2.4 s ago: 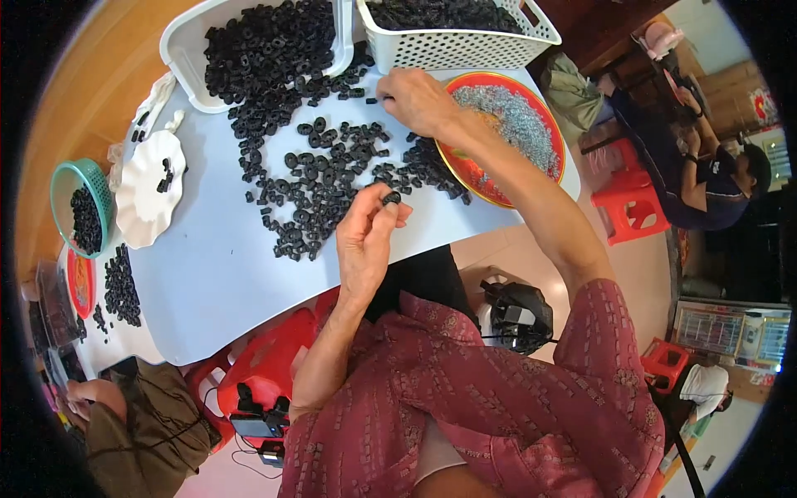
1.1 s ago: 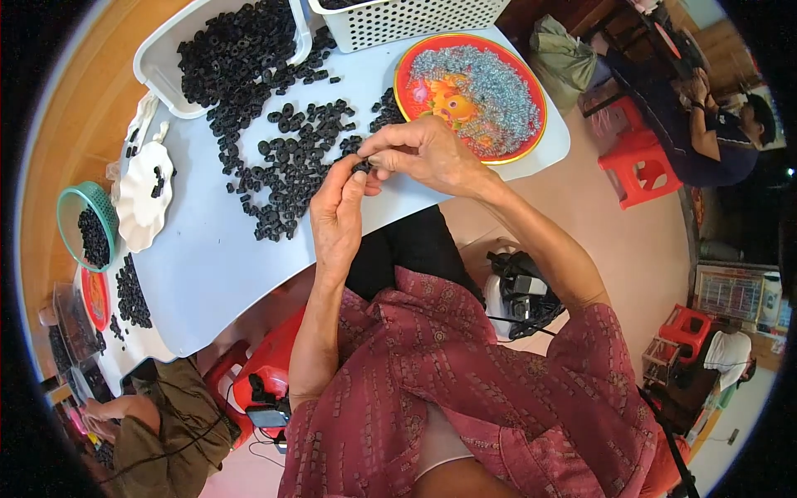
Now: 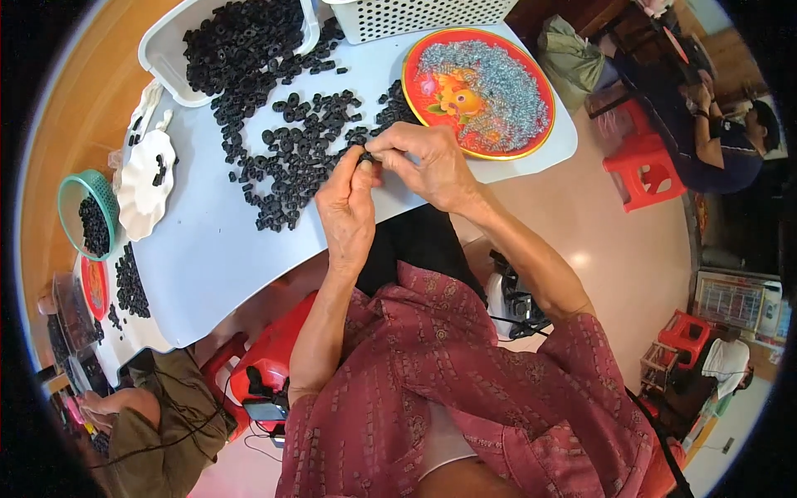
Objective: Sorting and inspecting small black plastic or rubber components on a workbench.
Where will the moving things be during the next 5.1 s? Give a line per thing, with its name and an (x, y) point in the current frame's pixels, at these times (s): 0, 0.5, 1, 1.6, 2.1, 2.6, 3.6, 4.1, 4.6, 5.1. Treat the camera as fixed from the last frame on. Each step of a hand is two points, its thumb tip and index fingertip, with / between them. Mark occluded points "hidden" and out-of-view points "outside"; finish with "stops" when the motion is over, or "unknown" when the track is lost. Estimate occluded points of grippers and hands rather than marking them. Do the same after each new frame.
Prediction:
small black oval plastic housing: (366, 158) (370, 152) (360, 150) (383, 151) hidden hidden hidden hidden hidden hidden
small black oval plastic housing: (327, 65) (327, 65) (327, 65) (327, 65) (327, 65) (326, 74) (367, 149) (370, 154) (363, 155) (358, 155)
left hand: (366, 167)/(364, 149) (360, 161)/(363, 146) (359, 159)/(364, 147) (365, 152)/(379, 158) (367, 159)/(382, 161) (367, 158)/(381, 156) (362, 162)/(363, 142) (367, 165)/(369, 147) (358, 167)/(360, 147) (351, 165)/(355, 149)
right hand: (379, 158)/(371, 149) (378, 172)/(371, 136) (367, 171)/(366, 144) (389, 158)/(384, 137) (352, 21)/(350, 1) (339, 81)/(326, 72) (379, 137)/(371, 138) (354, 71)/(345, 63) (357, 120)/(351, 107) (402, 152)/(399, 145)

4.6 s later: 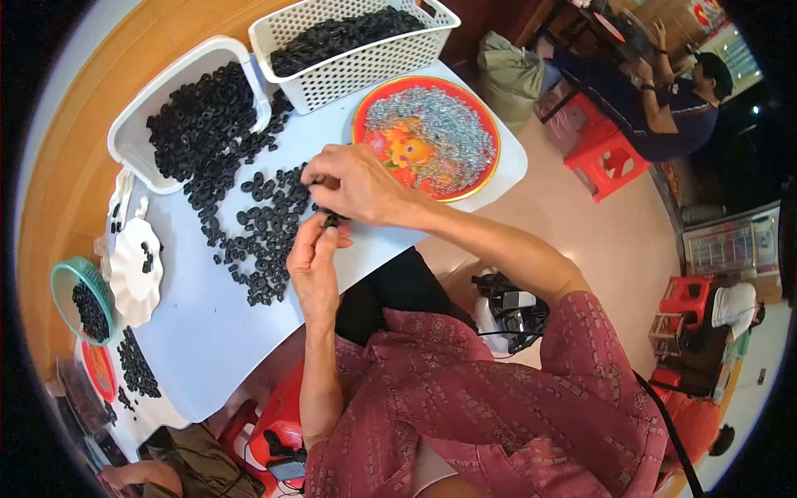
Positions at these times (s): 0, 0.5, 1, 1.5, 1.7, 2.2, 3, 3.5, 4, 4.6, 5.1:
right hand: (320, 189)/(312, 178) (365, 213)/(362, 207) (407, 162)/(405, 158) (338, 208)/(329, 208) (337, 211)/(328, 211) (341, 197)/(332, 197) (342, 208)/(330, 203) (343, 212)/(332, 205) (349, 212)/(337, 208) (349, 221)/(339, 216) (345, 235)/(334, 204)

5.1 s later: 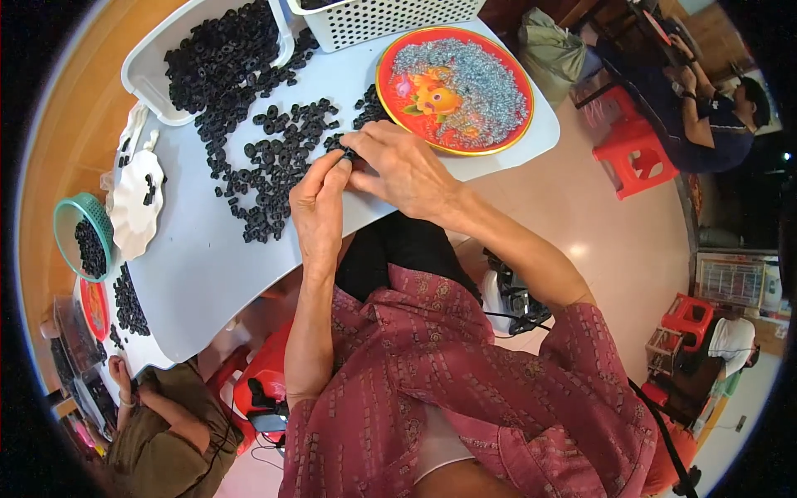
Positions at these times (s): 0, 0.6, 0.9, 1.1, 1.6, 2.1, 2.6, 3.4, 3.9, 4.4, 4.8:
small black oval plastic housing: hidden hidden hidden hidden hidden (320, 119) (320, 143) (335, 157) (342, 157) (342, 154) (335, 155)
left hand: (339, 165)/(342, 154) (334, 166)/(342, 155) (339, 160)/(349, 156) (340, 159)/(352, 155) (333, 158)/(360, 159) (335, 157)/(357, 156) (320, 161)/(325, 145) (333, 162)/(335, 148) stops
right hand: (356, 175)/(349, 141) (345, 180)/(339, 142) (348, 175)/(344, 140) (347, 171)/(347, 139) outside (329, 122)/(321, 114) (335, 146)/(324, 134) (425, 123)/(425, 117) (355, 130)/(352, 123) (349, 140)/(345, 133) (350, 133)/(348, 126)

